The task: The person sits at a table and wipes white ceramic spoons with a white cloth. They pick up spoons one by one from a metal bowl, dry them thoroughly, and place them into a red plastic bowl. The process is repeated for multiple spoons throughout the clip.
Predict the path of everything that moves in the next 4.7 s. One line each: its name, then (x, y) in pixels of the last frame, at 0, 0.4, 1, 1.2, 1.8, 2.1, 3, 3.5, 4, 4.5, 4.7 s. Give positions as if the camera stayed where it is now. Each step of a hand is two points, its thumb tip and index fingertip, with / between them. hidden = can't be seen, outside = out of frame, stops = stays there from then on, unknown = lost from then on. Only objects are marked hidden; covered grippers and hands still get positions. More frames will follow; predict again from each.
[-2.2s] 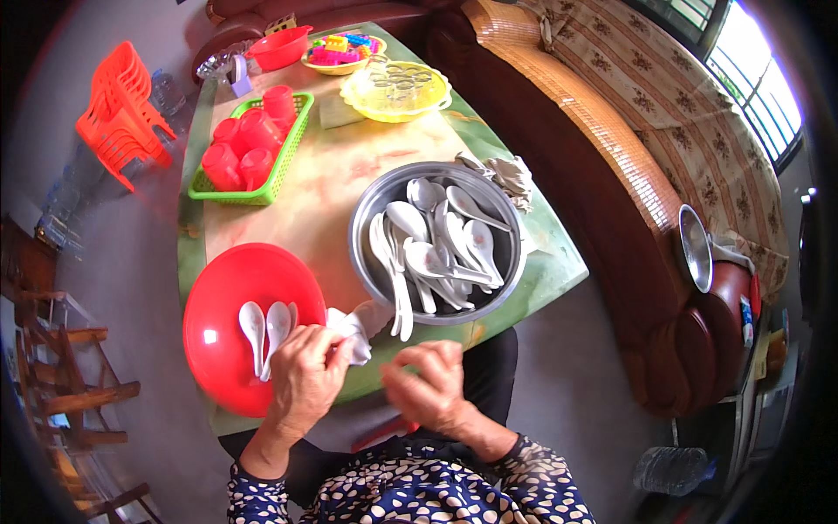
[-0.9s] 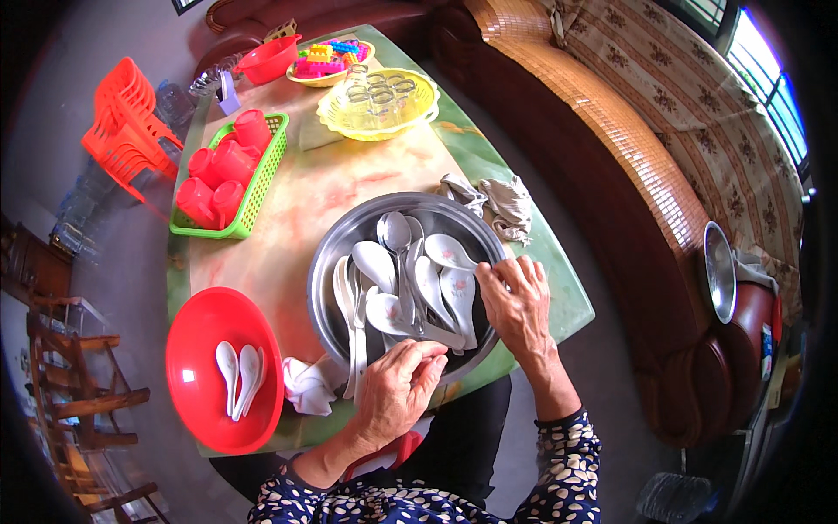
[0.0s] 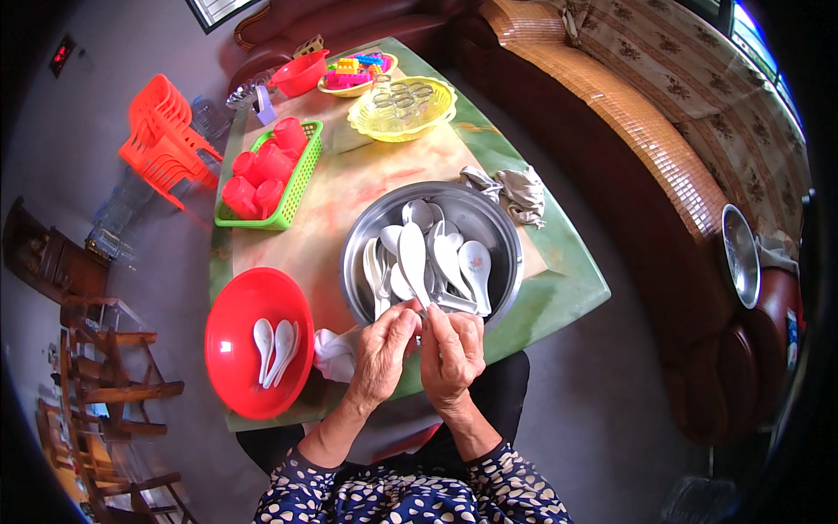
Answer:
white ceramic spoon with flower print: (415, 267) (357, 299) (280, 338) (310, 296) (336, 276) (308, 315) (301, 353) (301, 354) (302, 350) (293, 347) (299, 354)
white cloth: (335, 354) (335, 354) (335, 354) (360, 344) (357, 349) (327, 395) (294, 388) (298, 360) (295, 377) (289, 383) (295, 394)
left hand: (411, 315)/(425, 308) (364, 318)/(389, 327) (297, 355)/(313, 370) (321, 325)/(317, 336) (339, 302)/(345, 319) (321, 336)/(334, 349) (315, 382)/(326, 394) (322, 379)/(331, 388) (321, 383)/(331, 386) (307, 378)/(325, 369) (310, 382)/(334, 383)
right hand: (431, 320)/(433, 307) (375, 360)/(376, 345) (346, 371)/(335, 343) (342, 369)/(338, 344) (338, 377)/(324, 357) (353, 412)/(348, 392) (332, 391)/(309, 365) (336, 358)/(315, 332) (335, 376)/(309, 355) (331, 389)/(304, 365) (340, 399)/(318, 375)

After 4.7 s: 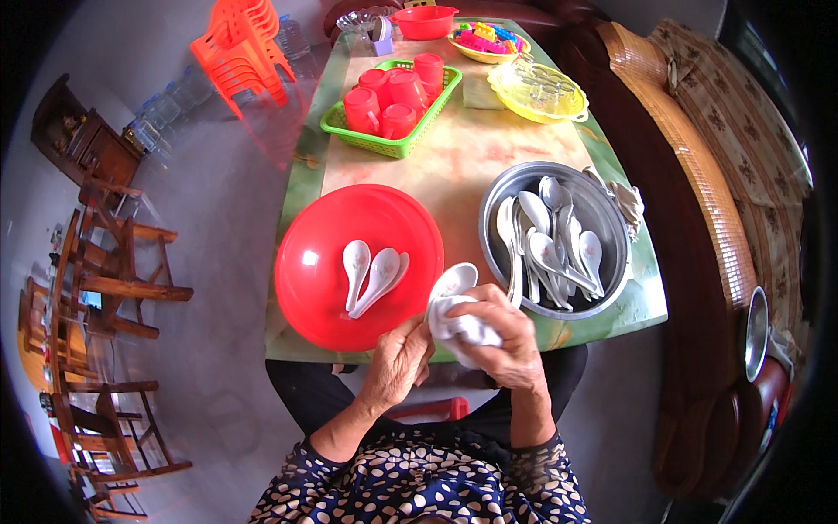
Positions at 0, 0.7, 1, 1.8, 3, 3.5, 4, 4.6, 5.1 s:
white ceramic spoon with flower print: (449, 286) hidden hidden hidden (433, 280) (419, 272) (434, 285) (443, 316) (440, 313)
white cloth: (461, 327) (457, 285) (468, 286) (443, 293) (454, 291) (428, 349) (465, 315) (470, 304) (448, 316)
left hand: (425, 320)/(441, 327) (418, 324)/(437, 353) (421, 319)/(447, 337) (437, 334)/(438, 312) (418, 315)/(441, 307) (402, 296)/(424, 290) (423, 323)/(435, 315) (442, 343)/(445, 329) (440, 343)/(430, 310)
right hand: (463, 345)/(454, 314) (461, 299)/(465, 262) (460, 298)/(475, 265) (430, 292)/(449, 271) (437, 299)/(464, 274) (419, 348)/(430, 330) (449, 319)/(468, 289) (462, 307)/(469, 276) (436, 321)/(447, 291)

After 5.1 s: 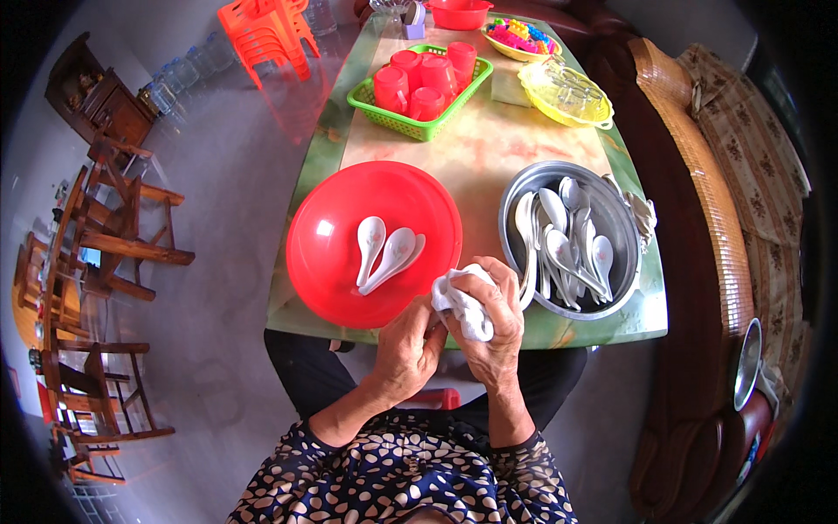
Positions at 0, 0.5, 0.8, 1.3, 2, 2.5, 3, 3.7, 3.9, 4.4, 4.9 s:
white ceramic spoon with flower print: (453, 298) (450, 295) (436, 287) (441, 295) (432, 294) (434, 290) (430, 287) (434, 298) (435, 300) (433, 308) (421, 291)
white cloth: (462, 301) (507, 280) (453, 306) (463, 291) (458, 286) (441, 323) (439, 307) (471, 293) (475, 294) (458, 289) (450, 321)
left hand: (449, 329)/(443, 294) (433, 305)/(453, 293) (410, 292)/(444, 313) (418, 294)/(450, 328) (408, 293)/(444, 322) (405, 293)/(434, 326) (406, 298)/(434, 323) (414, 303)/(439, 327) (421, 309)/(445, 319) (425, 282)/(423, 271) (407, 272)/(404, 262)
right hand: (449, 305)/(465, 275) (490, 277)/(503, 258) (442, 310)/(447, 285) (448, 292)/(468, 267) (443, 293)/(454, 265) (438, 325)/(439, 300) (427, 310)/(432, 287) (450, 292)/(473, 274) (451, 294)/(471, 273) (435, 296)/(458, 272) (428, 337)/(433, 315)

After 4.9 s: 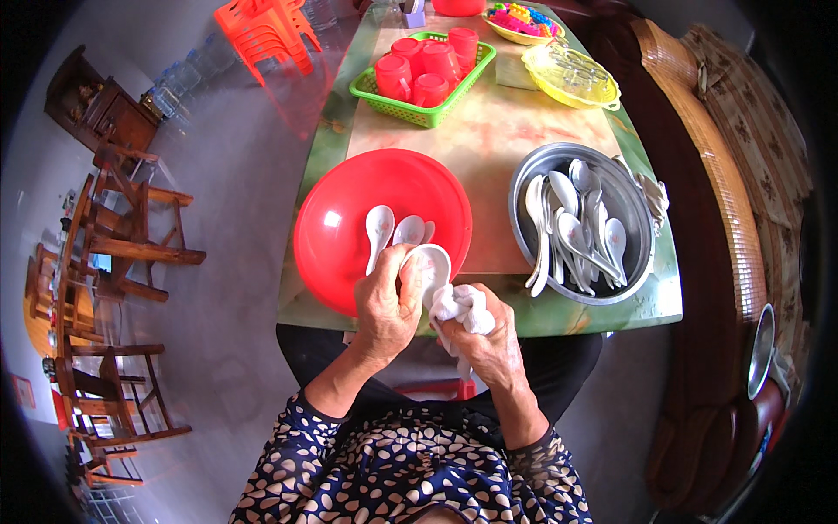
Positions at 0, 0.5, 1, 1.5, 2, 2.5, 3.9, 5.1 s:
white ceramic spoon with flower print: (431, 279) (439, 289) (426, 278) (421, 291) (427, 286) (427, 280) (450, 300) (416, 295)
white cloth: (462, 309) (469, 286) (456, 316) (464, 279) (446, 325) (454, 313) (477, 299) (487, 263)
left hand: (417, 260)/(413, 249) (427, 268)/(427, 266) (408, 255)/(408, 252) (405, 252)/(414, 259) (409, 265)/(407, 260) (407, 266)/(403, 272) (450, 311)/(437, 286) (405, 325)/(400, 339)
right hand: (440, 325)/(444, 303) (441, 295)/(455, 275) (433, 326)/(429, 305) (464, 280)/(468, 241) (430, 310)/(426, 294) (435, 342)/(456, 291) (462, 304)/(475, 283) (479, 281)/(491, 249)

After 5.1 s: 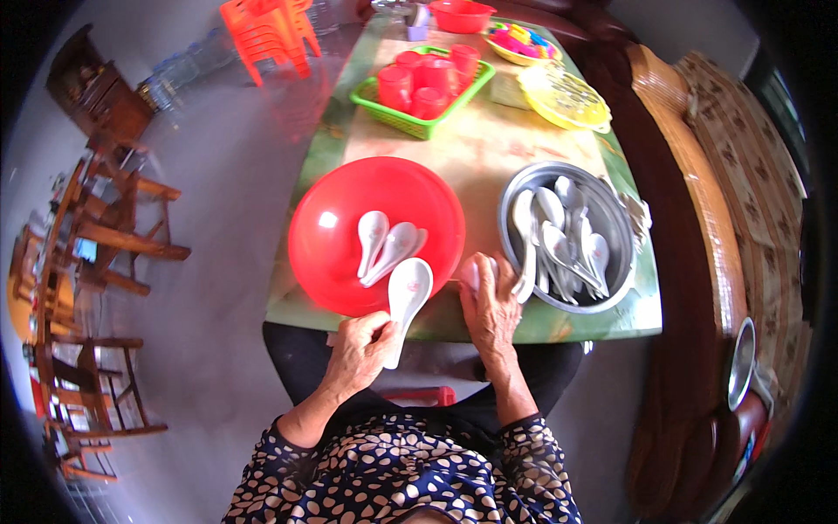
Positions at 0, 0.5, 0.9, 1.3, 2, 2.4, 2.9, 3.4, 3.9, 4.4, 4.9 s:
white ceramic spoon with flower print: (407, 299) (351, 241) (385, 238) (387, 241) (376, 235) stops
large white serving spoon: (525, 228) (525, 228) (525, 228) (525, 228) (525, 228) (525, 228) (521, 226) (503, 217) (500, 267) (406, 271) (417, 286)
white cloth: (475, 272) (475, 281) (488, 296) (488, 296) (488, 296) (488, 296) (488, 296) (488, 296) (488, 296) (476, 281) (470, 294)
left hand: (396, 326)/(390, 340) (343, 263)/(337, 279) (374, 251)/(365, 267) (380, 252)/(365, 269) (388, 256)/(367, 252) (502, 284)/(483, 286) (504, 271)/(490, 277) (470, 289)/(463, 299) (446, 327)/(439, 333) (400, 313)/(414, 338) (411, 334)/(417, 313)
right hand: (466, 289)/(481, 258) (472, 305)/(485, 271) (413, 312)/(406, 283) (380, 292)/(379, 277) (440, 335)/(443, 321) (494, 337)/(504, 326) (498, 336)/(506, 326) (480, 332)/(484, 322) (462, 326)/(449, 334) (464, 312)/(484, 280) (467, 321)/(484, 302)

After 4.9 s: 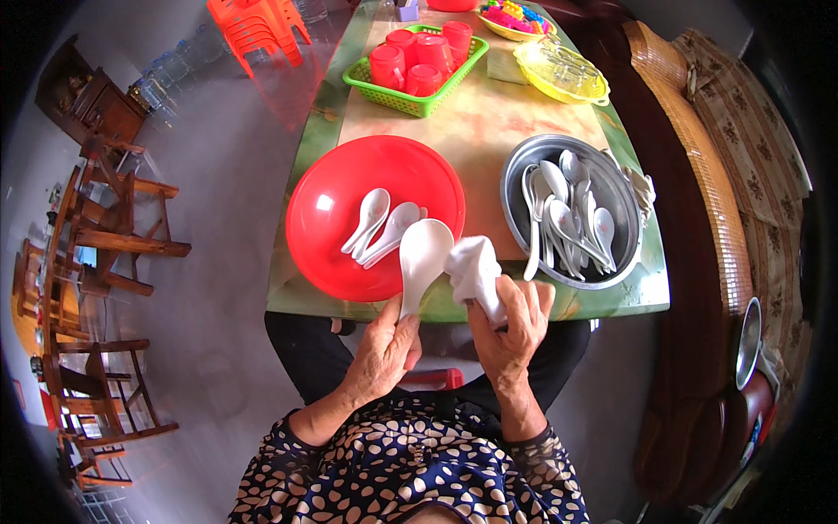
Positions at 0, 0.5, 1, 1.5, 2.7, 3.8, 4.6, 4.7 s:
large white serving spoon: (420, 266) (438, 270) (437, 263) (439, 257) (443, 254) (432, 263) (452, 289) (450, 286)
white cloth: (475, 272) (438, 299) (448, 257) (455, 251) (442, 271) (465, 254) (493, 266) (490, 268)
left hand: (416, 316)/(421, 294) (424, 328)/(422, 303) (432, 322)/(431, 296) (432, 320)/(431, 285) (426, 319)/(435, 285) (411, 298)/(426, 327) (430, 313)/(444, 336) (428, 310)/(443, 332)
right hand: (473, 301)/(490, 280) (438, 310)/(442, 278) (440, 272)/(446, 239) (453, 269)/(454, 239) (442, 287)/(440, 256) (456, 274)/(467, 233) (494, 271)/(494, 244) (491, 277)/(497, 248)

